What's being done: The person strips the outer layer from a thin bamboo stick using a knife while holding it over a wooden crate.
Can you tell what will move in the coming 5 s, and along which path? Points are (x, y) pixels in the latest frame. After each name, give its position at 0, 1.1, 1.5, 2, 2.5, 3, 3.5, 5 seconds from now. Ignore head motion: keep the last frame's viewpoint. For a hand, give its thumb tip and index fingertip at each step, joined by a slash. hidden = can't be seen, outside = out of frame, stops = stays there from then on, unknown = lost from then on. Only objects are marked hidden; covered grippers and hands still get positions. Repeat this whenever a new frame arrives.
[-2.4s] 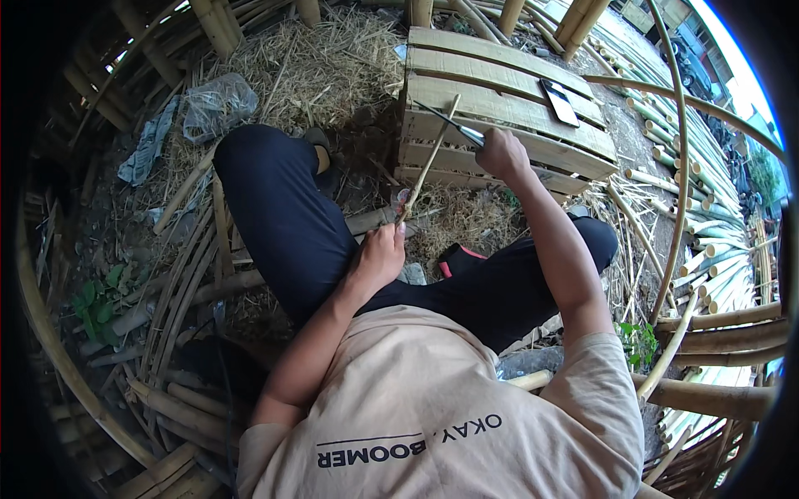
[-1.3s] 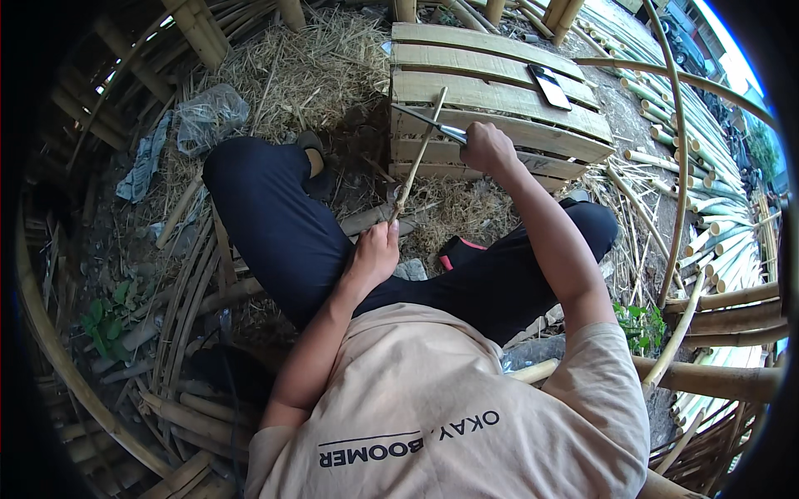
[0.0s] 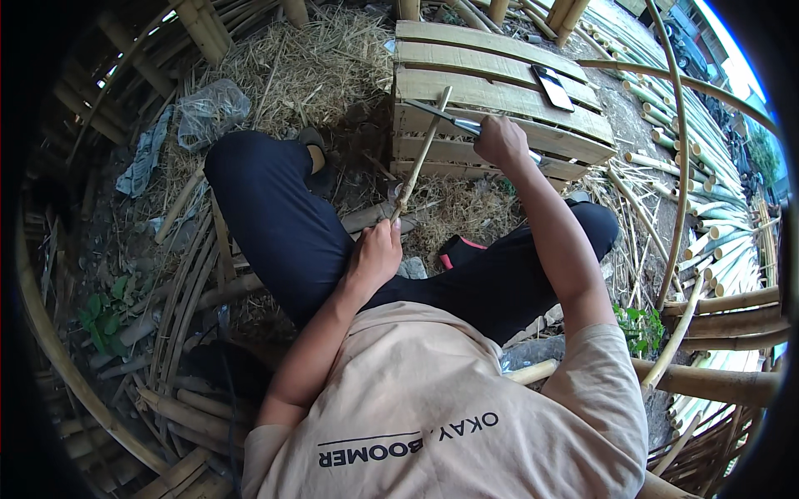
knife with pale handle: (464, 125) (465, 121) (468, 120) (468, 117) (478, 111) (471, 116) (464, 118) (489, 116)
right hand: (485, 140)/(487, 136) (486, 138)/(488, 135) (489, 136)/(490, 132) (488, 136)/(490, 132) (493, 132)/(498, 130) (489, 135)/(494, 131) (487, 134)/(490, 129) (503, 127)/(508, 125)

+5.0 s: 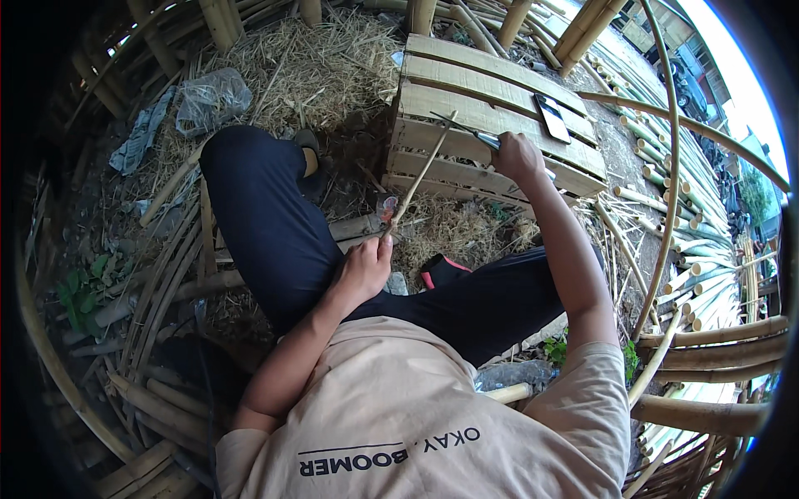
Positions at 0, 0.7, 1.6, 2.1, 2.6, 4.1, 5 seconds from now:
knife with pale handle: (484, 138) (464, 146) (469, 137) (472, 136) (477, 133) (473, 135) (449, 187)
right hand: (496, 151)/(502, 149) (487, 156)/(484, 155) (490, 151)/(491, 149) (492, 152)/(492, 151) (498, 148)/(496, 147) (496, 150)/(496, 147) (463, 203)/(464, 194)

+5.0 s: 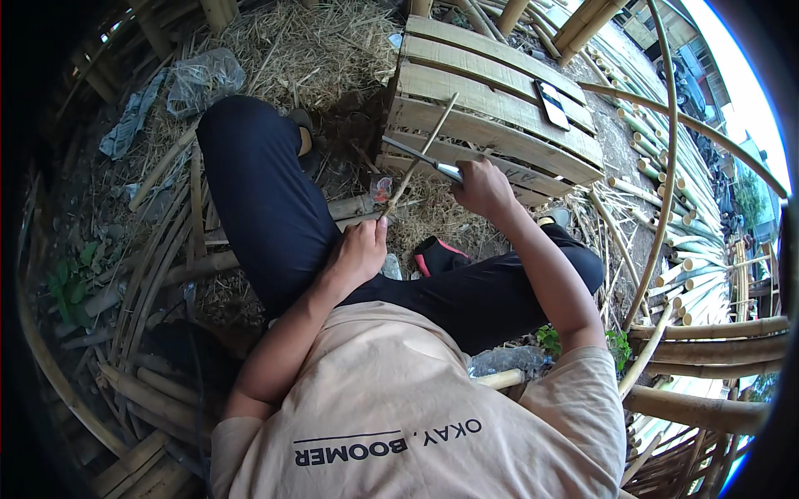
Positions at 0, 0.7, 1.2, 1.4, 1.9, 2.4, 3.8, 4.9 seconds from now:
knife with pale handle: (446, 170) (467, 155) (472, 148) (446, 164) (455, 151) (463, 146) (457, 135) (469, 136)
right hand: (460, 186)/(461, 177) (482, 169)/(482, 163) (483, 163)/(483, 155) (463, 176)/(461, 167) (471, 167)/(467, 158) (476, 161)/(473, 153) (475, 151)/(473, 141) (483, 149)/(480, 142)

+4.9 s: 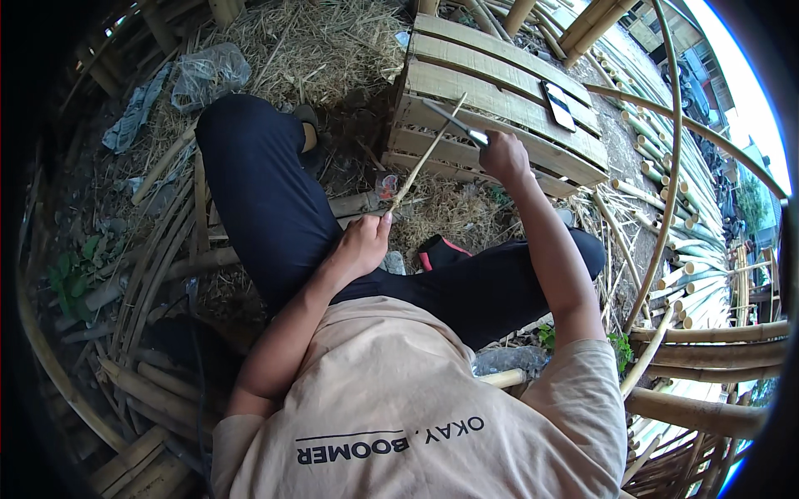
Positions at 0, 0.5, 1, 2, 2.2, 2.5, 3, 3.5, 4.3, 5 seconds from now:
knife with pale handle: (474, 135) (476, 125) (479, 126) (484, 120) (471, 131) (476, 130) (466, 132) (486, 116) (482, 122) (455, 157)
right hand: (488, 148)/(486, 141) (495, 139)/(490, 135) (495, 141)/(491, 135) (497, 139)/(494, 134) (493, 141)/(490, 136) (494, 144)/(489, 135) (484, 147)/(482, 139) (497, 140)/(496, 132) (496, 141)/(496, 134) (455, 174)/(464, 168)

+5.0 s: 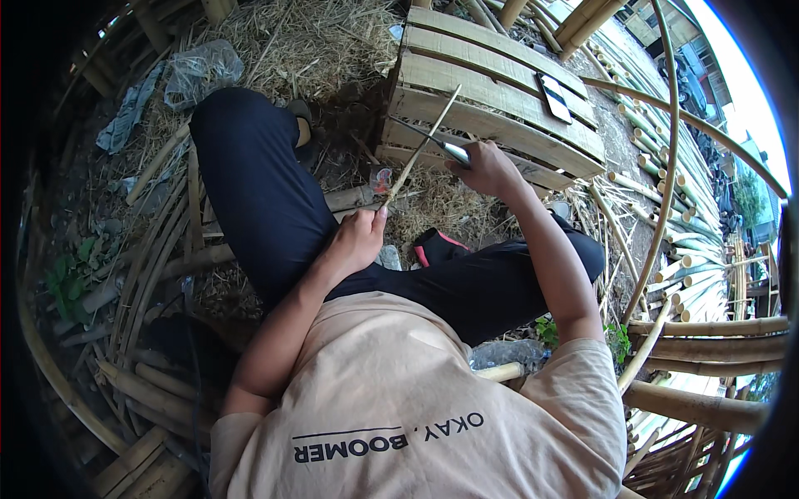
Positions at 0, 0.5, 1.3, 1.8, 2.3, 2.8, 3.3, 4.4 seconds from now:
knife with pale handle: (452, 150) (451, 160) (461, 150) (466, 137) (451, 147) (462, 136) (473, 122) (478, 119)
right hand: (452, 167)/(462, 161) (469, 174)/(467, 166) (477, 163)/(475, 155) (479, 153)/(478, 146) (471, 158)/(469, 150) (479, 149)/(476, 143) (487, 137)/(482, 128) (490, 138)/(487, 130)

